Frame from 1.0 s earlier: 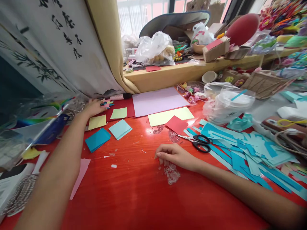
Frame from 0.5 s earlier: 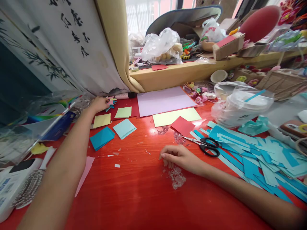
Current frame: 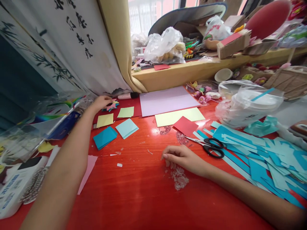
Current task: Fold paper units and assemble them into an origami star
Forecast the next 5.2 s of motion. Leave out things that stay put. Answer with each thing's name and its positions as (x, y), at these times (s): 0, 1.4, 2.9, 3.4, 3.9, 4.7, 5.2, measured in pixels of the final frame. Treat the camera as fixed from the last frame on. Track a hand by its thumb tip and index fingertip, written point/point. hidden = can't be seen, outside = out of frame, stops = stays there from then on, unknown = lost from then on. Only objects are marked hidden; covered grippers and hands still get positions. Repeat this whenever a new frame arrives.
left hand: (112, 96)/(111, 96) (175, 114)/(182, 110) (205, 149)/(220, 148) (208, 167)/(229, 167) (193, 192)/(223, 194) (139, 125)/(141, 124) (108, 122)/(109, 121)

